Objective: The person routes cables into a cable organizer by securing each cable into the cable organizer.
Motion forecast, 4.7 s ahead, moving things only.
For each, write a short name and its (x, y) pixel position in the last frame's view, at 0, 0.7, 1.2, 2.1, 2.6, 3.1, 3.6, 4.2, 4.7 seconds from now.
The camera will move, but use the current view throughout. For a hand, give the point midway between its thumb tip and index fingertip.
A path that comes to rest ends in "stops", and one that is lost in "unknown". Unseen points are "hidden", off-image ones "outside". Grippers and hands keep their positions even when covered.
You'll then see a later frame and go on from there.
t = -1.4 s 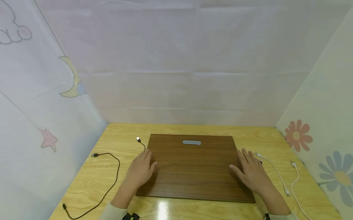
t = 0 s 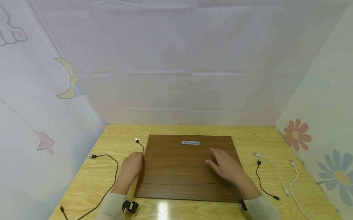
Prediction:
short black USB cable: (143, 151) (146, 147) (159, 147) (176, 159) (184, 159) (184, 154) stops
left hand: (143, 161) (149, 150) (161, 152) (179, 161) (181, 171) (185, 172) (186, 167) (183, 167) (180, 167)
right hand: (213, 155) (201, 155) (190, 157) (185, 150) (190, 149) (190, 144) (189, 141) stops

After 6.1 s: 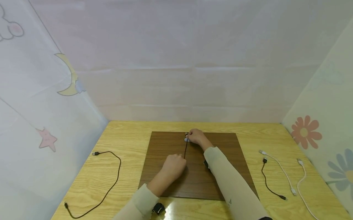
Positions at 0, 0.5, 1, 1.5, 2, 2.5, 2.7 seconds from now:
left hand: (184, 165) (183, 166) (184, 163) (184, 163) (172, 159) (153, 153) (142, 153)

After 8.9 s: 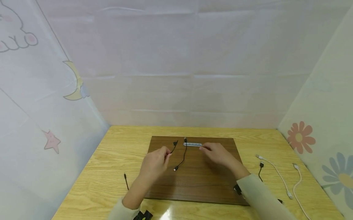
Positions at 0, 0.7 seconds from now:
long black USB cable: (172, 152) (183, 158)
left hand: (173, 156) (185, 162)
right hand: (204, 150) (193, 146)

